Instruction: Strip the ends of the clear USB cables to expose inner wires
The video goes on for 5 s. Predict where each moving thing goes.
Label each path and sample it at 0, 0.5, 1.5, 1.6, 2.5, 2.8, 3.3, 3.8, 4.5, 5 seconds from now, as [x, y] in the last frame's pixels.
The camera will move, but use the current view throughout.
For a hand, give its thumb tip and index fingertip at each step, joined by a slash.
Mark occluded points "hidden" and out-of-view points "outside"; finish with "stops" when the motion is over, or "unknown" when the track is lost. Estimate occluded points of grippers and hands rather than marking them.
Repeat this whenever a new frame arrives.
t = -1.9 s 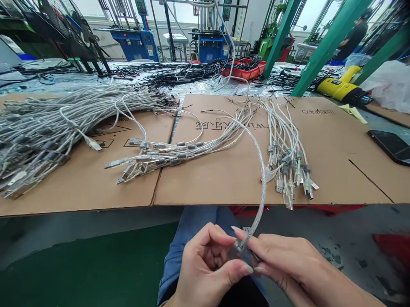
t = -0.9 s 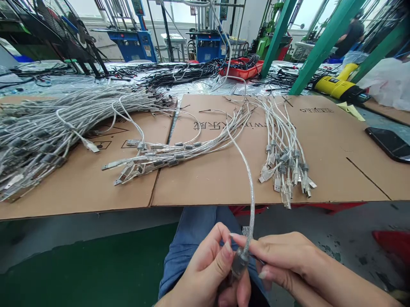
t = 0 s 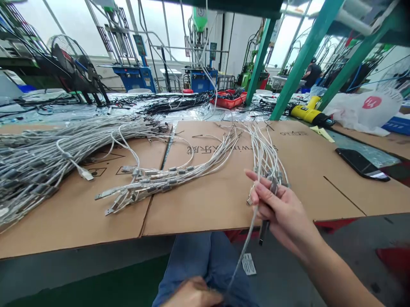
clear USB cable: [251, 229] [202, 283] [224, 302] [229, 303] outside outside outside outside outside outside
metal utility blade: [268, 213] [263, 224] [252, 249] [253, 246] [247, 278] [241, 276] [244, 280] hidden hidden hidden

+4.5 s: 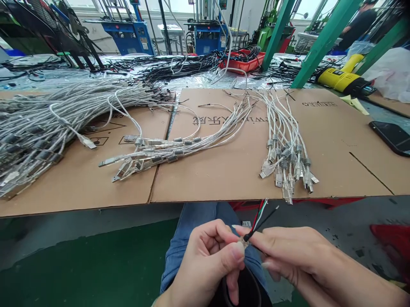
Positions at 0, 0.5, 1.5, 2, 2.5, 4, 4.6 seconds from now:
clear USB cable: [252, 276] [253, 280] [253, 278] [254, 281] [254, 279] [257, 286] [231, 280]
metal utility blade: hidden hidden hidden hidden hidden [300, 244] [262, 236]
left hand: [242, 244]/[232, 249] [245, 247]/[231, 250] [241, 244]/[233, 253] [241, 240]/[236, 254] [238, 236]/[236, 256] [242, 234]/[250, 258] [230, 224]/[226, 227]
right hand: [266, 259]/[244, 284] [267, 255]/[259, 296] [268, 255]/[248, 289] [275, 259]/[247, 289] [267, 260]/[256, 296] [263, 244]/[254, 240] [254, 195]/[245, 204]

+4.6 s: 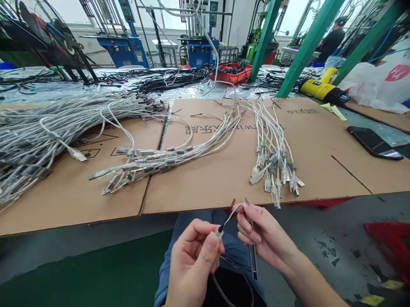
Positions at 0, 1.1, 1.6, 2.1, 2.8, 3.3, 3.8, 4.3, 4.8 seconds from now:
clear USB cable: [221, 290] [246, 293] [250, 293] [254, 292] [252, 293] [252, 292] [245, 289] [248, 287] [248, 286]
metal utility blade: [252, 243] [256, 255] [259, 256] [257, 256] [258, 258] [256, 258] [275, 260] [284, 238] [261, 255]
left hand: [219, 232]/[216, 235] [240, 250]/[242, 257] [240, 250]/[242, 260] [243, 251]/[242, 262] [235, 246]/[240, 266] [235, 246]/[240, 266] [235, 246]/[235, 253] [231, 239]/[241, 241] [233, 239]/[240, 257]
right hand: [244, 202]/[236, 211] [251, 262]/[251, 292] [253, 265]/[254, 296] [252, 257]/[250, 290] [249, 264]/[240, 290] [257, 260]/[247, 295] [246, 246]/[241, 250] [260, 230]/[248, 242] [261, 259]/[245, 278]

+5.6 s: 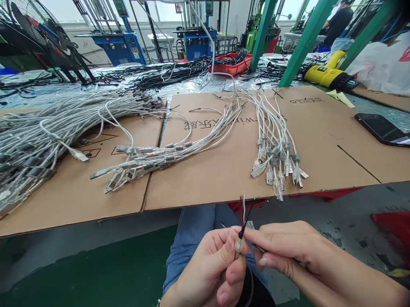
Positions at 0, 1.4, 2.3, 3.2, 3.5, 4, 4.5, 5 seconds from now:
clear USB cable: [251, 280] [249, 278] [243, 280] [238, 281] [232, 249] [230, 228] [240, 239] [197, 223]
metal utility blade: [261, 249] [257, 249] [274, 249] [276, 242] [267, 203] [262, 196] [256, 188] [249, 179]
left hand: [236, 231]/[248, 254] [238, 234]/[247, 256] [233, 233]/[234, 257] [232, 237]/[233, 251] [230, 228]/[243, 245] [200, 222]/[205, 214] [193, 261]/[210, 243] [199, 291]/[224, 287]
right hand: [247, 252]/[239, 261] [255, 252]/[250, 276] [244, 244]/[238, 240] [244, 238]/[244, 252] [241, 201]/[242, 215] unknown

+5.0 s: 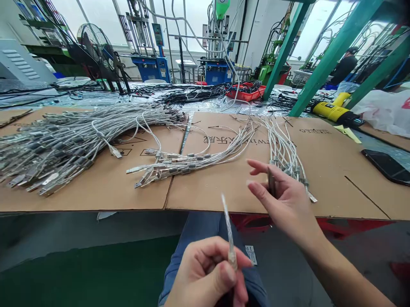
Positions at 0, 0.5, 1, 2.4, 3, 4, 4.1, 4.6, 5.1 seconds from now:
clear USB cable: [227, 217] [237, 208] [238, 202] [235, 209] [233, 213] [238, 204] stops
metal utility blade: [272, 188] [272, 240] [266, 243] [261, 261] [261, 260] [267, 259] [267, 260] [267, 259] [273, 250]
left hand: [232, 266]/[248, 273] [270, 271]/[256, 270] [254, 257]/[253, 270] [258, 265]/[250, 274] [255, 262]/[249, 275] [256, 257]/[255, 271] [256, 258]/[255, 273] [254, 257]/[255, 281] [255, 260]/[252, 289]
right hand: [249, 187]/[244, 178] [242, 239]/[250, 242] [249, 226]/[254, 236] [267, 257]/[255, 277] [267, 258]/[251, 275] [273, 260]/[262, 282] [276, 259]/[261, 280] [273, 261]/[260, 283] [276, 263]/[262, 284]

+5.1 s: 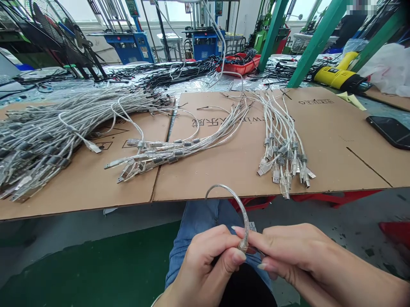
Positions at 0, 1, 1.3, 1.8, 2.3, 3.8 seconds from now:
clear USB cable: [229, 190] [239, 187] [241, 186] [250, 199] [238, 194] [257, 198]
metal utility blade: [264, 239] [278, 220] [264, 247] [285, 249] [278, 242] [259, 250]
left hand: [244, 251]/[242, 278] [251, 250]/[247, 258] [233, 230]/[246, 264] [232, 227]/[246, 248] [219, 230]/[233, 242] [249, 248]/[237, 257]
right hand: [266, 252]/[251, 275] [250, 211]/[253, 249] [260, 254]/[230, 245] [258, 253]/[226, 242] [261, 197]/[254, 206] [257, 252]/[248, 279]

